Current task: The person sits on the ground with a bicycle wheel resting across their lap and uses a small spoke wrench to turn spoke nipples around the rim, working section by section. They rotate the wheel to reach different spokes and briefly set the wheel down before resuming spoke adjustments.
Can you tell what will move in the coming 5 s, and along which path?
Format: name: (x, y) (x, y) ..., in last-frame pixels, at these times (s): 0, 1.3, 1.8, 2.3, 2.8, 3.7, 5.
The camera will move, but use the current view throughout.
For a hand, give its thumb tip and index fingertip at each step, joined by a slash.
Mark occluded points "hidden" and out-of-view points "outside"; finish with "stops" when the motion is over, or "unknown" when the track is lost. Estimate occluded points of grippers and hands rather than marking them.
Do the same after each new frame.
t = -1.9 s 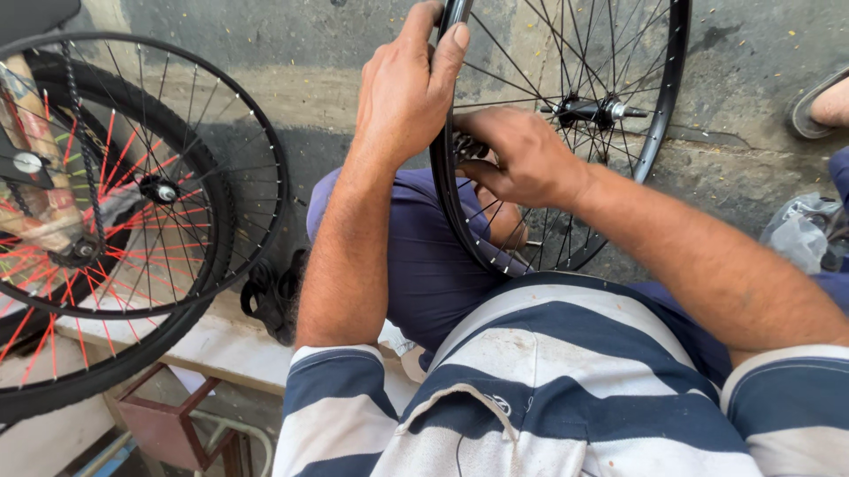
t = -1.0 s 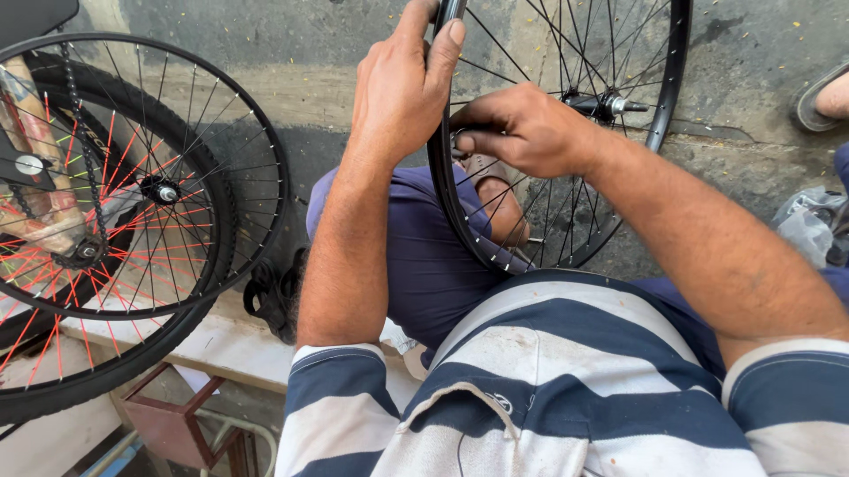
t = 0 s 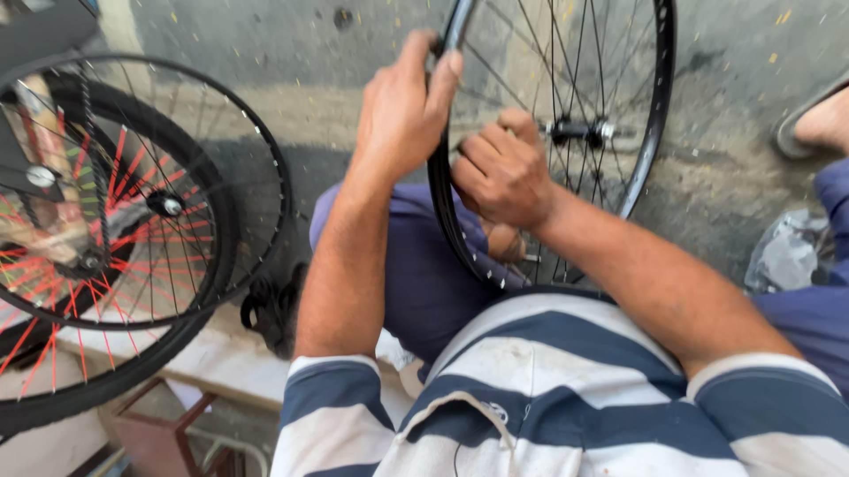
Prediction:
black spoked bicycle wheel without tire: (562, 130) (571, 127) (576, 114) (576, 116) (574, 118) (566, 140) (567, 131)
small round metal spoke wrench: hidden (508, 119) (479, 82) (482, 86) (486, 87) (482, 102) (463, 177)
left hand: (457, 53)/(438, 37) (469, 49)/(452, 52) (470, 44)/(458, 48) (471, 47)/(459, 48) (475, 52)/(459, 51) (476, 74)/(461, 74) (445, 55)/(433, 33)
right hand: (456, 169)/(467, 168) (488, 147)/(512, 108) (490, 100)/(483, 75) (496, 91)/(488, 77) (485, 113)/(497, 80) (486, 121)/(469, 104) (474, 192)/(457, 161)

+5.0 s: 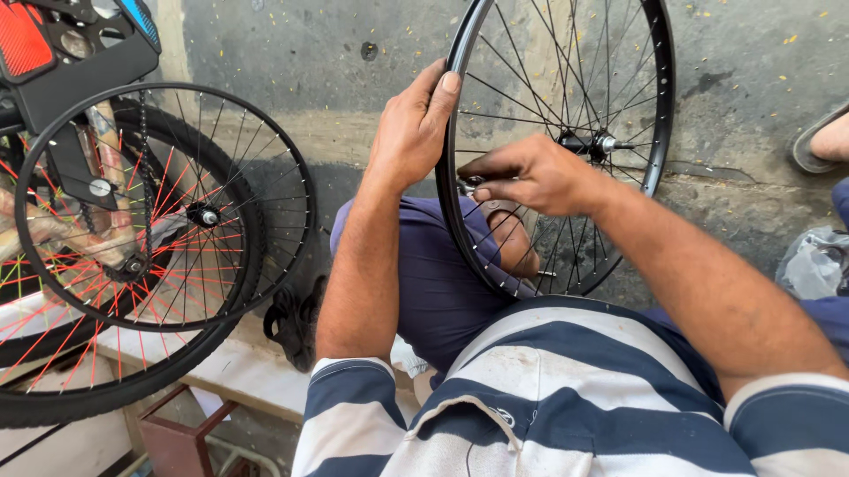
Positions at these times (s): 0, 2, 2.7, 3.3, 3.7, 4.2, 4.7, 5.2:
left hand: (453, 76)/(444, 58) (463, 96)/(453, 110) (467, 80)/(456, 76) (472, 77)/(459, 71) (470, 77)/(454, 69) (473, 81)/(458, 75) (466, 82)/(454, 86) (466, 83)/(457, 84)
right hand: (481, 199)/(465, 171) (468, 200)/(468, 183) (476, 209)/(471, 181) (483, 204)/(463, 183) (471, 207)/(468, 185) (480, 215)/(462, 188) (468, 201)/(477, 190) (473, 206)/(463, 179)

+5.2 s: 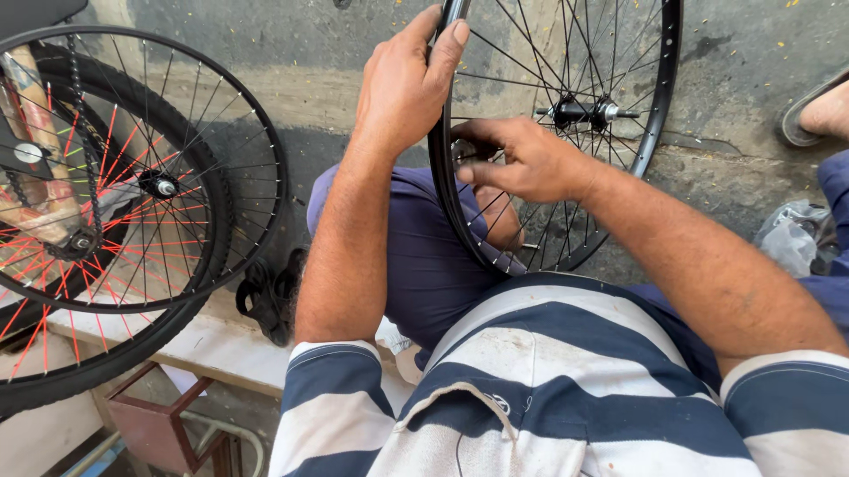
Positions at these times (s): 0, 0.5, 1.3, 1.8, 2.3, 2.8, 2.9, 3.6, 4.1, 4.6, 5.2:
small round metal spoke wrench: (464, 154) (486, 143) (465, 155) (469, 156) (475, 163) (477, 168) (473, 167) (464, 165) (476, 162) (473, 161) (467, 159)
left hand: (462, 25)/(449, 28) (462, 21)/(450, 22) (467, 25)/(456, 20) (467, 25)/(457, 12) (475, 26)/(464, 23) (486, 27)/(474, 27) (483, 28)/(470, 27) (470, 34)/(455, 30) stops
right hand: (466, 170)/(454, 140) (477, 163)/(489, 141) (477, 160)/(462, 144) (477, 153)/(468, 142) (491, 156)/(466, 146) (487, 175)/(467, 165) (481, 180)/(466, 169) (467, 178)/(471, 159) (483, 172)/(477, 146) (479, 162)/(467, 148) (467, 166)/(457, 141)

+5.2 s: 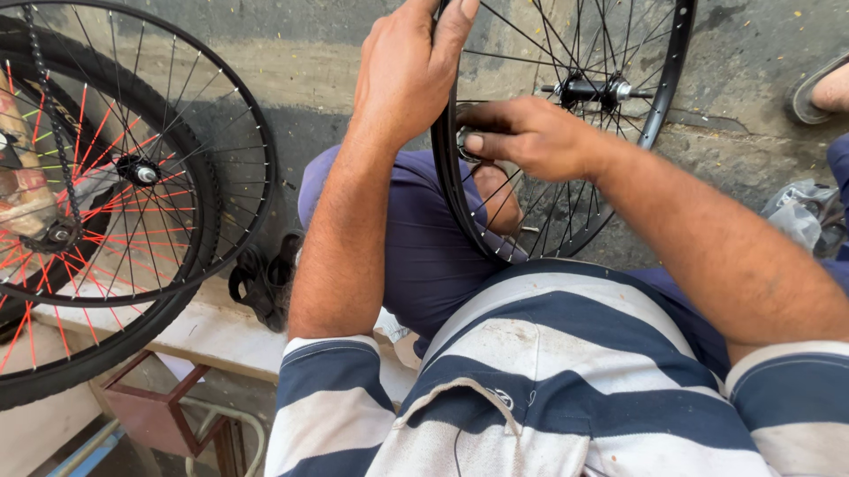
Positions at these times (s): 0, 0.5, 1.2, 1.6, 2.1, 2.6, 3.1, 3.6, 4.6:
black spoked bicycle wheel without tire: (576, 90) (575, 91) (576, 92) (580, 83) (579, 78) (579, 79) (584, 80) (587, 76) (590, 98)
small round metal spoke wrench: (467, 142) (467, 139) (471, 141) (468, 140) (471, 136) (476, 130) (463, 136) (460, 141) (496, 123)
left hand: outside/(454, 3) (467, 2)/(453, 11) outside outside outside outside outside outside (456, 36)/outside
right hand: (467, 150)/(456, 122) (468, 157)/(473, 129) (467, 162)/(456, 118) (467, 160)/(454, 118) (476, 148)/(481, 131) (467, 153)/(468, 120) (464, 144)/(454, 117) (458, 151)/(469, 127) (500, 148)/(499, 119)

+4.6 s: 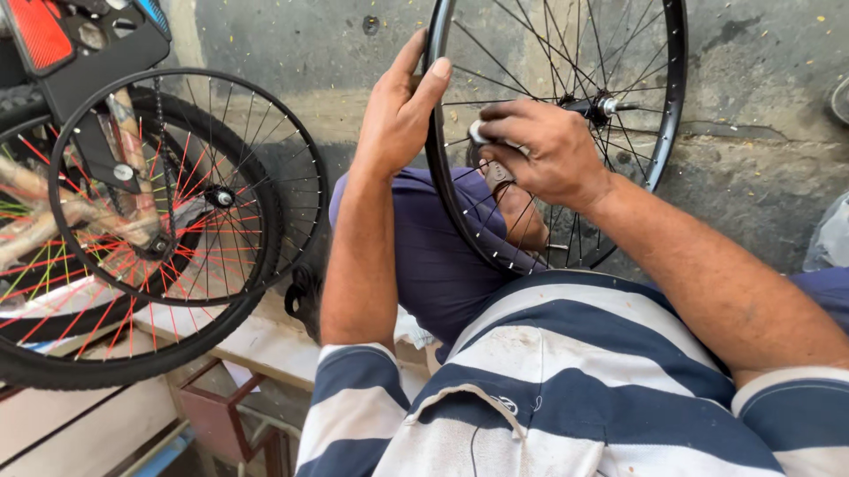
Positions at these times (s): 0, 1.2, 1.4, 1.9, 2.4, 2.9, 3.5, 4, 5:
black spoked bicycle wheel without tire: (568, 109) (554, 102) (558, 101) (564, 94) (568, 87) (553, 107) (553, 100) (559, 102) (558, 109)
small round metal spoke wrench: (479, 133) (451, 139) (450, 138) (452, 133) (460, 135) (453, 149) (457, 145) (459, 147) (461, 164)
left hand: (443, 66)/(426, 32) (436, 55)/(420, 29) (429, 51)/(418, 29) (434, 44)/(420, 30) (442, 41)/(428, 26) (443, 55)/(426, 77) (443, 50)/(430, 42) (443, 48)/(431, 37) (450, 86)/(424, 42)
right hand: (484, 153)/(481, 129) (448, 141)/(455, 122) (450, 152)/(449, 131) (460, 162)/(465, 145) (464, 136)/(458, 115) (453, 157)/(461, 137) (459, 166)/(449, 145) (459, 158)/(464, 136) (462, 178)/(454, 160)

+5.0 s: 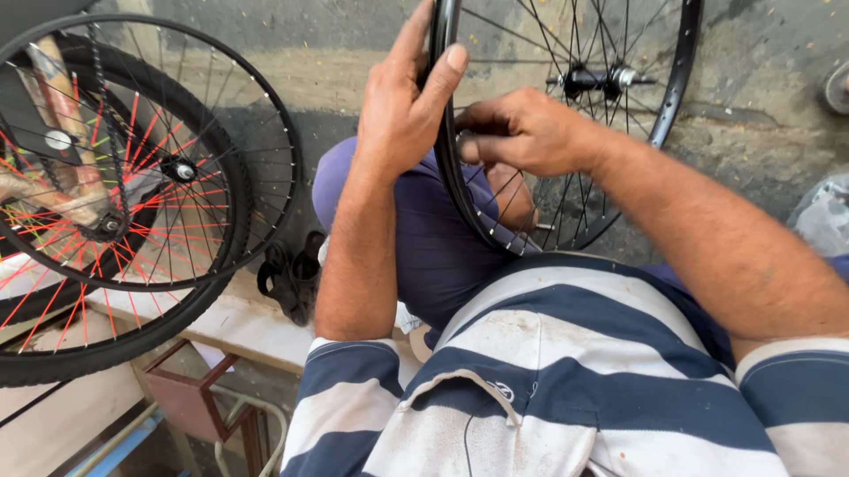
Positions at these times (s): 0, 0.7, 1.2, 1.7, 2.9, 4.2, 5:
black spoked bicycle wheel without tire: (580, 82) (577, 83) (575, 88) (561, 83) (558, 82) (583, 78) (634, 26)
small round metal spoke wrench: (466, 140) (469, 143) (469, 148) (494, 108) (468, 144) (545, 30) (545, 30)
left hand: (461, 51)/outside (460, 49)/(436, 68) (459, 75)/(437, 77) (439, 55)/(410, 0) (439, 39)/(428, 46) (464, 66)/outside outside
right hand: (468, 157)/(457, 136) (471, 148)/(460, 126) (467, 164)/(475, 135) (498, 128)/(500, 111) (472, 165)/(464, 136) (484, 122)/(478, 86) (502, 120)/(510, 93)

